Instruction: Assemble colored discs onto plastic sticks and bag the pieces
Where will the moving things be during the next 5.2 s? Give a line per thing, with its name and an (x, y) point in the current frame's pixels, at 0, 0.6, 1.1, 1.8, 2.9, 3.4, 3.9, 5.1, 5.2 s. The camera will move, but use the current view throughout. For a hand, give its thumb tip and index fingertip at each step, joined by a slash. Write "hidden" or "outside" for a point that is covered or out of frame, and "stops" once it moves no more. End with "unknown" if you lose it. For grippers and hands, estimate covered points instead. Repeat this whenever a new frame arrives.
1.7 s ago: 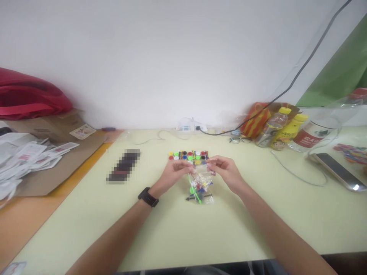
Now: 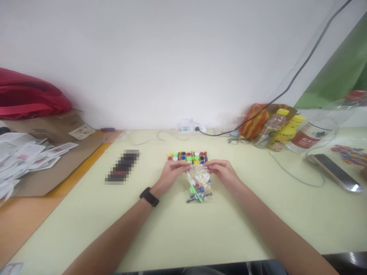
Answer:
clear plastic bag of assembled pieces: (199, 185) (198, 183) (197, 182) (197, 182) (201, 188) (212, 199) hidden (264, 156) (264, 156)
left hand: (189, 167)/(191, 164) (192, 167)/(191, 165) (189, 165)/(189, 165) (192, 167)/(189, 167) (195, 171)/(194, 175) (202, 182)/(199, 185) (202, 185)/(205, 182) (169, 156)/(170, 153) (151, 151)/(148, 146)
right hand: (208, 166)/(205, 166) (206, 165)/(204, 163) (208, 165)/(208, 164) (205, 166)/(205, 165) (206, 173)/(206, 177) (211, 182)/(214, 187) (261, 155)/(264, 163) (200, 164)/(197, 154) (200, 164)/(198, 154)

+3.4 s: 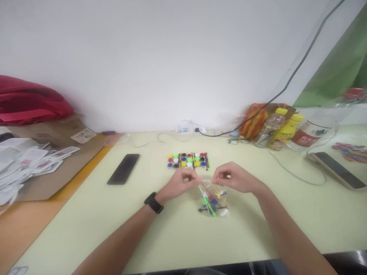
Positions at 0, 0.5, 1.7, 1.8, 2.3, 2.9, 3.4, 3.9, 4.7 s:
clear plastic bag of assembled pieces: (213, 199) hidden (264, 156) stops
green disc: hidden hidden hidden hidden hidden (205, 161) hidden hidden (203, 203)
blue disc: (204, 164) (204, 164) (204, 164) (204, 164) (204, 165) (209, 165) (207, 181) (205, 201) (209, 209)
yellow disc: (198, 163) (198, 163) (198, 163) (198, 163) (198, 164) (201, 164) (206, 163) (194, 197) hidden
left hand: (203, 183)/(200, 186) (203, 186)/(206, 183) (170, 158)/(171, 154) (152, 153)/(149, 148) (189, 173)/(186, 177) (195, 176)/(188, 184) (195, 176)/(187, 184) (193, 175)/(192, 184) (203, 197)/(205, 189)
right hand: (212, 182)/(215, 188) (261, 154)/(265, 162) (200, 165)/(198, 155) (201, 165)/(199, 155) (200, 168)/(196, 158) (204, 166)/(200, 155) (206, 166)/(203, 164) (198, 200)/(190, 196) (211, 188)/(208, 188)

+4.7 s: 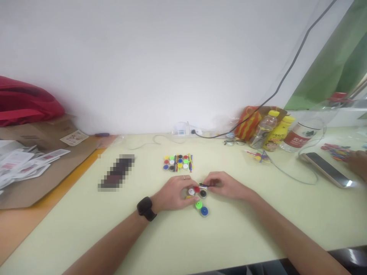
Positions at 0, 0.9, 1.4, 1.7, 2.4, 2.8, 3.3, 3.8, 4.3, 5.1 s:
black plastic stick: (206, 186) (220, 179) (213, 173) (213, 173) (213, 173) (213, 173) (213, 173) (214, 171) (216, 171) (213, 170)
red plastic stick: hidden (205, 186) (205, 186) (203, 184) (203, 177) stops
yellow plastic stick: hidden (207, 189) (207, 189) (204, 186) (204, 179) stops
white plastic stick: hidden hidden (212, 192) (212, 192) (208, 185) (205, 181) (207, 188) (212, 185) (208, 178) (209, 180)
right hand: (207, 190)/(204, 190) (214, 182)/(213, 185) (215, 174)/(211, 169) (209, 190)/(212, 188) (214, 182)/(212, 184) (215, 179)/(213, 182) (214, 186)/(213, 187) (217, 175)/(212, 176) (218, 173)/(215, 172) (207, 202)/(202, 197)

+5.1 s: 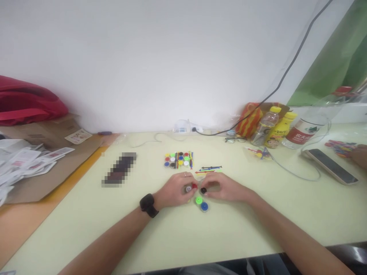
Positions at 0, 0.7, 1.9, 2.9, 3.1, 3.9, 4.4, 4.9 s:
black disc: (204, 190) (204, 190) (204, 187) (201, 189) (201, 190) (198, 183) (188, 189) (190, 176)
black plastic stick: (213, 167) (213, 168) (211, 164) (210, 166) (208, 167) (205, 164) (203, 166) (199, 170)
blue disc: (204, 206) (204, 206) (206, 199) stops
left hand: (197, 190)/(201, 188) (196, 189)/(203, 187) (203, 204)/(209, 199) (202, 194)/(207, 186) (202, 195)/(207, 190) (197, 180)/(201, 176) (189, 193)/(195, 192) (191, 172)/(191, 170)
right hand: (206, 197)/(202, 192) (214, 167)/(212, 169) (216, 165)/(214, 167) (212, 168)/(213, 169) (211, 169)/(210, 171) (213, 168)/(213, 169) (211, 170)/(211, 171) (208, 173)/(209, 173)

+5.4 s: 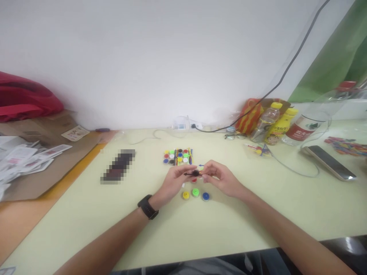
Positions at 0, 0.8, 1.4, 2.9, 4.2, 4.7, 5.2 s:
black disc: (196, 173) (197, 173) (196, 171) (198, 171) (183, 160) (187, 162) (198, 171)
black plastic stick: (195, 175) (199, 173) (197, 173) (200, 174) (183, 160) (189, 162) (199, 172)
left hand: (194, 173)/(198, 168) (198, 177)/(198, 171) (195, 173)/(196, 169) (197, 176)/(196, 171) (181, 159)/(184, 163) (185, 162)/(189, 161) (196, 176)/(197, 168)
right hand: (203, 177)/(205, 175) (205, 173)/(203, 176) (209, 170)/(212, 150) (207, 167)/(211, 149) (230, 172)/(221, 187) (225, 171)/(221, 164) (210, 175)/(206, 171)

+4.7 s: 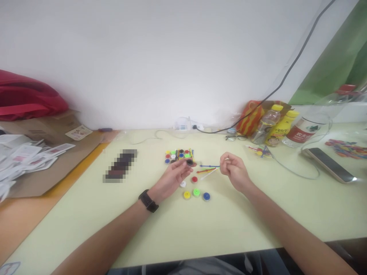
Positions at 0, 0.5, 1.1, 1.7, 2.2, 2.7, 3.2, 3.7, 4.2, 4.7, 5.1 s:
black disc: (189, 162) (199, 171) (201, 172) (201, 174) (226, 158) (233, 161) stops
black plastic stick: (191, 162) (201, 171) (202, 171) (203, 173) (224, 156) (232, 159) (233, 158) (236, 160) stops
red disc: (194, 180) (194, 180) (194, 180) (194, 180) (194, 180) (194, 180) (195, 178) (196, 179) (192, 172) stops
red plastic stick: (205, 171) (205, 171) (205, 171) (205, 171) (205, 171) (205, 171) (205, 171) (203, 172) (205, 172) (205, 172) (210, 162)
left hand: (187, 162)/(191, 161) (198, 175)/(198, 168) (200, 181)/(197, 175) (199, 181)/(198, 176) (198, 182)/(198, 179) (198, 184)/(199, 179) (196, 182)/(198, 181) (197, 183)/(199, 182) (197, 175)/(196, 172) stops
right hand: (226, 171)/(222, 164) (211, 175)/(207, 171) (208, 175)/(204, 169) (205, 177)/(203, 173) (227, 160)/(226, 160) (236, 162)/(236, 163) (234, 160)/(235, 159) (210, 172)/(205, 172) (211, 172)/(209, 173) (211, 172)/(209, 174) (214, 164)/(213, 167)

